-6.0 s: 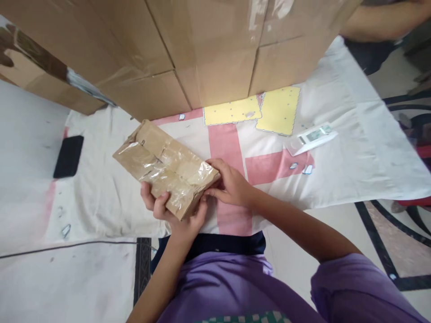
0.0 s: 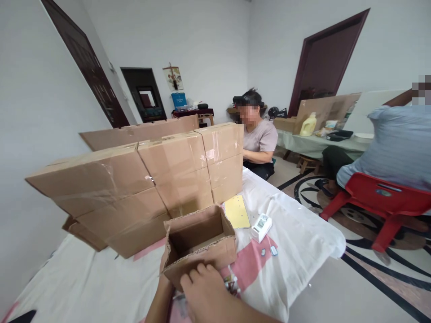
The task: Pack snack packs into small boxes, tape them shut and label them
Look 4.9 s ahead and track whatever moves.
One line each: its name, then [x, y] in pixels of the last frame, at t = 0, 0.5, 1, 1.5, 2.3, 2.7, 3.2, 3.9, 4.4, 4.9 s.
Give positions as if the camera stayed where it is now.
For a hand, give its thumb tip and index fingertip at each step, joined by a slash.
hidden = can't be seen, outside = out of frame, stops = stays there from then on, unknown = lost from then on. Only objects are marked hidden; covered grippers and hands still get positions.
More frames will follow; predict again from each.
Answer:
small cardboard box: hidden hidden hidden [196, 280] [197, 267] [201, 272] [201, 276] [199, 268] stops
white and red snack pack: [226, 285] outside [198, 210] [191, 223] [204, 244] [212, 257] [207, 274] hidden hidden hidden
right hand: [187, 309]/[185, 287] [193, 322]/[182, 322] [220, 193]/[220, 189] [213, 207]/[211, 199] [231, 228]/[224, 227] [236, 239]/[229, 232] [241, 242]/[237, 235] [226, 247]/[227, 227] [255, 239]/[257, 233] [265, 217]/[264, 213]

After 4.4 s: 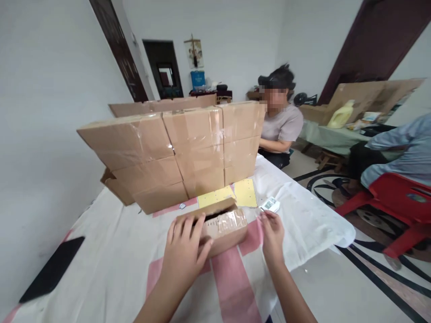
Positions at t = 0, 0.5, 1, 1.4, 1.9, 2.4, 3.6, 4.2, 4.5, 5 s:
small cardboard box: [214, 229] [211, 229] [206, 223] [202, 223] [204, 226] [198, 226] stops
left hand: [206, 236]/[204, 214] [204, 243]/[206, 222] [201, 237]/[202, 216] [198, 237]/[198, 214] [198, 239]/[199, 216] [232, 247]/[234, 238] [266, 210]/[265, 216] [262, 211]/[263, 215] [258, 214]/[256, 216] [260, 215]/[259, 221]
right hand: [262, 214]/[264, 211] [274, 199]/[274, 197] [273, 202]/[273, 198] [273, 202]/[273, 198] [274, 202]/[274, 198] [272, 202]/[273, 198] [283, 197]/[270, 203] stops

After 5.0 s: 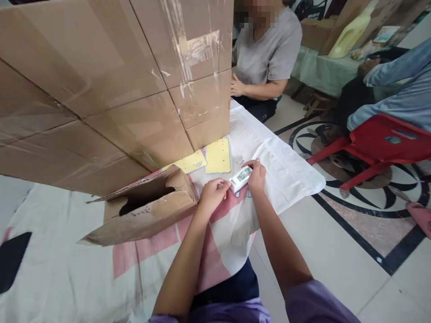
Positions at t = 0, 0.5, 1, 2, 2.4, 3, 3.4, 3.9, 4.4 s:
small cardboard box: [145, 208] [145, 208] [145, 208] [145, 208] [145, 208] [154, 215] [152, 211] [150, 211] [150, 209]
strip of clear tape: [229, 184] [228, 183] [233, 196] [114, 264] [109, 257] [76, 261] [133, 203] [131, 205] [139, 200]
left hand: [229, 183]/[229, 189] [231, 183]/[225, 193] [237, 193]/[232, 204] [106, 276]/[141, 252] [109, 251]/[138, 239] [146, 221]/[141, 198] [147, 224]/[127, 197] [148, 224]/[124, 198] [148, 226]/[149, 205]
right hand: [259, 158]/[243, 168] [258, 159]/[243, 168] [257, 159]/[244, 167] [106, 278]/[104, 259] [104, 276]/[96, 286] [67, 265]/[77, 247] [124, 201]/[113, 196] [120, 201]/[119, 192] [140, 194]/[133, 193]

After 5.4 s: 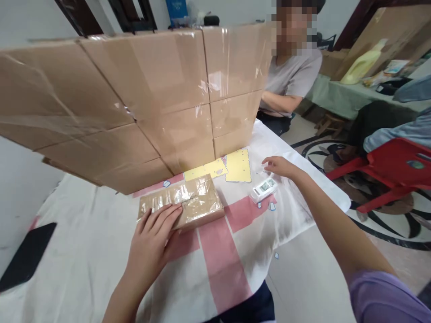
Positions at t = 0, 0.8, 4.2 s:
right hand: [266, 168]/[262, 166] [262, 166]/[259, 168] [255, 161]/[253, 162]

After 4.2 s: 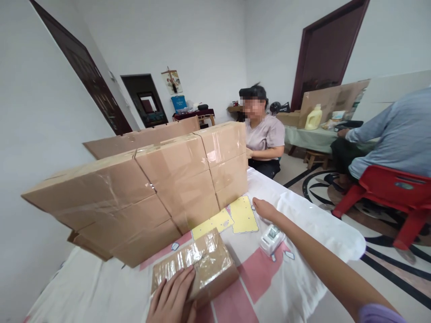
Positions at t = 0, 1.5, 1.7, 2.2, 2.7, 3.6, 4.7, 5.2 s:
small white label: hidden [252, 221] [242, 231] [230, 255] [231, 253] [234, 254] [225, 277] [223, 282]
right hand: [256, 206]/[255, 208] [251, 224]/[254, 225] [242, 231]/[246, 233] [229, 256]/[231, 257] [233, 255]/[234, 255] [234, 255]/[236, 257] [227, 277]/[230, 273] [224, 279]/[218, 257]

